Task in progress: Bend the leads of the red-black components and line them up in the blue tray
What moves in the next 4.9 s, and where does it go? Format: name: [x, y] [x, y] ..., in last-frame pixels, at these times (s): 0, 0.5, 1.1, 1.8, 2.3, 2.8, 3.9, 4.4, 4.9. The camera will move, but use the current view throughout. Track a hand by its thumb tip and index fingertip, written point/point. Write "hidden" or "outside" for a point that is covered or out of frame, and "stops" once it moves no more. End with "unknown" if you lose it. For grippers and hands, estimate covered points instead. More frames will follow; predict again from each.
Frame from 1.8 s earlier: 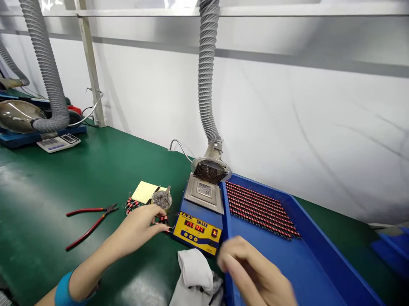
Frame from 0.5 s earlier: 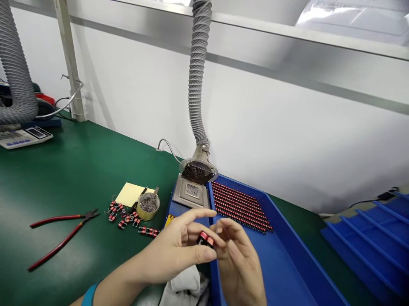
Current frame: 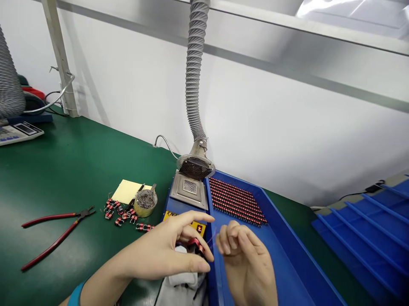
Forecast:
red-black components with wire leads: [197, 245] [200, 246] [194, 238] [187, 233] [185, 232] [184, 231] hidden hidden hidden
left hand: [213, 276]/[217, 222] [212, 268]/[217, 224] [204, 245]/[217, 226] [207, 233]/[204, 248] [205, 229]/[201, 243] [204, 229]/[203, 243] [205, 243]/[207, 254] [206, 245]/[209, 256] [206, 245]/[210, 258]
right hand: [234, 229]/[227, 244] [212, 237]/[207, 251] [209, 233]/[203, 239] [207, 235]/[205, 240] [208, 236]/[208, 230] [202, 247]/[202, 262] [222, 235]/[220, 267] [221, 237]/[218, 269] [216, 244]/[211, 262]

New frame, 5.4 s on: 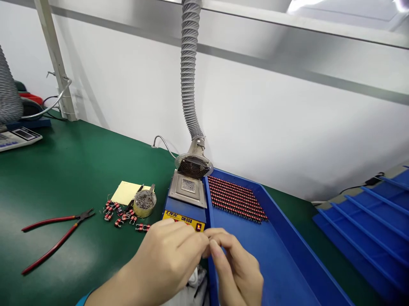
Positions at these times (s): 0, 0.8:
right hand: [210, 240]/[205, 254] [211, 245]/[209, 247]

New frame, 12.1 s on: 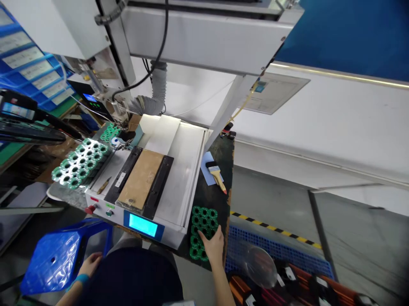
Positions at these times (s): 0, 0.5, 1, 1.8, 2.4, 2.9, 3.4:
green panel of ring circuit boards: [203, 233] hidden hidden [172, 207] stops
green panel of ring circuit boards: [81, 162] [94, 159] [88, 160] [153, 177] [152, 178] [152, 177] [146, 182]
left hand: [103, 244]/[104, 250] [73, 158]/[71, 157] [66, 158]/[61, 158] [148, 194]/[144, 175] [151, 195]/[145, 176] [151, 197]/[146, 175] [115, 200]/[123, 197]

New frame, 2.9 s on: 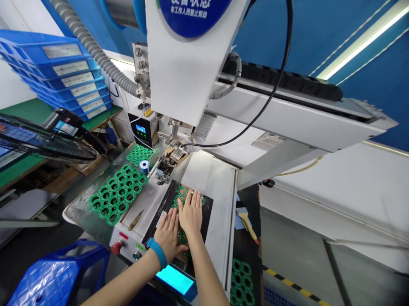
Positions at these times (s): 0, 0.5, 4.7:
green panel of ring circuit boards: [242, 285] [242, 285] outside
green panel of ring circuit boards: [185, 216] [180, 221] [172, 201]
left hand: [189, 245]/[182, 214] [158, 250]/[161, 243] outside
right hand: [178, 198]/[189, 189] [173, 204]/[182, 191] [243, 266]/[241, 258]

